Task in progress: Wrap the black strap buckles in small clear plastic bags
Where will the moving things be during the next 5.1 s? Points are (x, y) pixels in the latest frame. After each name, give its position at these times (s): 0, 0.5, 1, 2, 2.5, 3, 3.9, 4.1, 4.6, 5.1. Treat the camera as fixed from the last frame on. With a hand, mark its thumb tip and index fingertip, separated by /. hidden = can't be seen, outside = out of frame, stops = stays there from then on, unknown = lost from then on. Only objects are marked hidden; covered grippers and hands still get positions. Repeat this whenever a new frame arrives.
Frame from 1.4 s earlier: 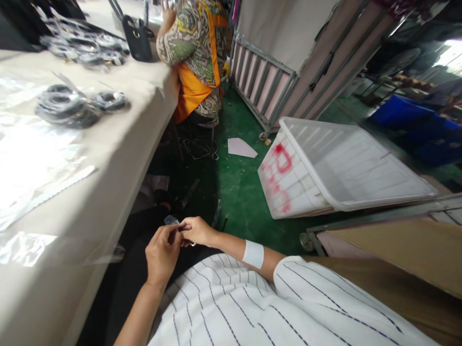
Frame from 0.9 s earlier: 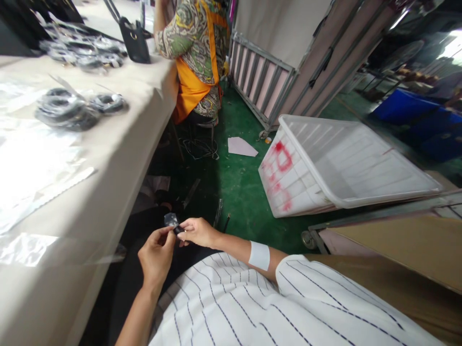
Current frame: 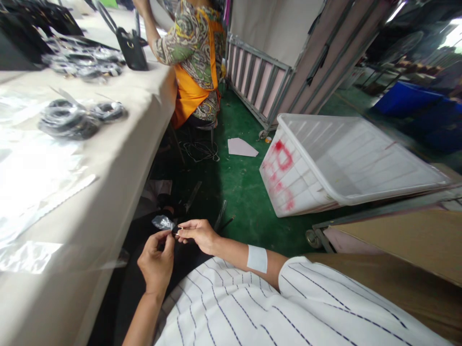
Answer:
black strap with metal buckle and clear plastic sleeve: (167, 225) (165, 224) (181, 229) (178, 231) (178, 232) (183, 234) (176, 234) (166, 229) (159, 221) (164, 228)
left hand: (172, 233)/(170, 231) (173, 234)/(171, 232) (175, 242)/(178, 240) (176, 250)/(182, 250) (177, 246)/(180, 246) (179, 249)/(181, 243) (176, 239)/(171, 238) (164, 233)/(157, 231) (159, 234)/(154, 229) (160, 237)/(158, 236)
right hand: (175, 232)/(175, 230) (175, 233)/(171, 229) (179, 247)/(176, 253) (183, 261)/(183, 265) (180, 256)/(180, 252) (183, 251)/(182, 251) (173, 249)/(177, 237) (164, 242)/(167, 230) (159, 241)/(165, 227) (163, 247)/(171, 233)

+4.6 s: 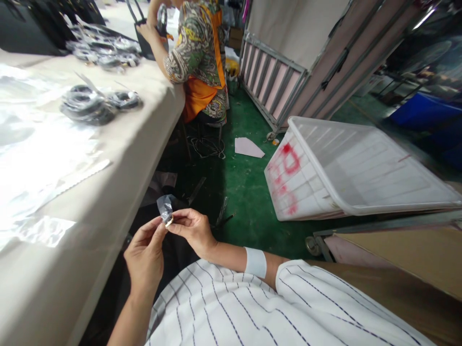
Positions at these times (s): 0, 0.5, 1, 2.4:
black strap with metal buckle and clear plastic sleeve: (166, 210) (170, 217) (175, 227) (175, 231)
left hand: (166, 223)/(160, 217) (166, 226)/(164, 224) (194, 240)/(193, 240) unknown
right hand: (166, 229)/(171, 216) (169, 235)/(176, 223) (171, 233)/(180, 230) (202, 235)/(199, 234)

